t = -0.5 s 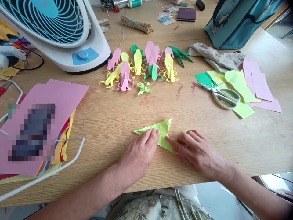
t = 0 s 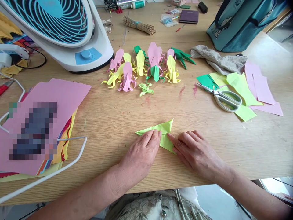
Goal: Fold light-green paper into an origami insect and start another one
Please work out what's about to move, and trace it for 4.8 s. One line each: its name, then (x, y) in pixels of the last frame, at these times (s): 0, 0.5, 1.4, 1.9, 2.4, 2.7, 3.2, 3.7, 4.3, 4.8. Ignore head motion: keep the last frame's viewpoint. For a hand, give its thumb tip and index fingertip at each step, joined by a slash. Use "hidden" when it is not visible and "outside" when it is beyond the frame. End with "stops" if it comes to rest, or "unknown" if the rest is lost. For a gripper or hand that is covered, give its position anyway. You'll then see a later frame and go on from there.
right hand: (175, 148)/(169, 137) (175, 146)/(171, 139) (176, 139)/(172, 124) (176, 134)/(173, 119) (168, 147)/(162, 128) (167, 152)/(160, 133) (169, 150)/(160, 133) (170, 150)/(164, 131) stops

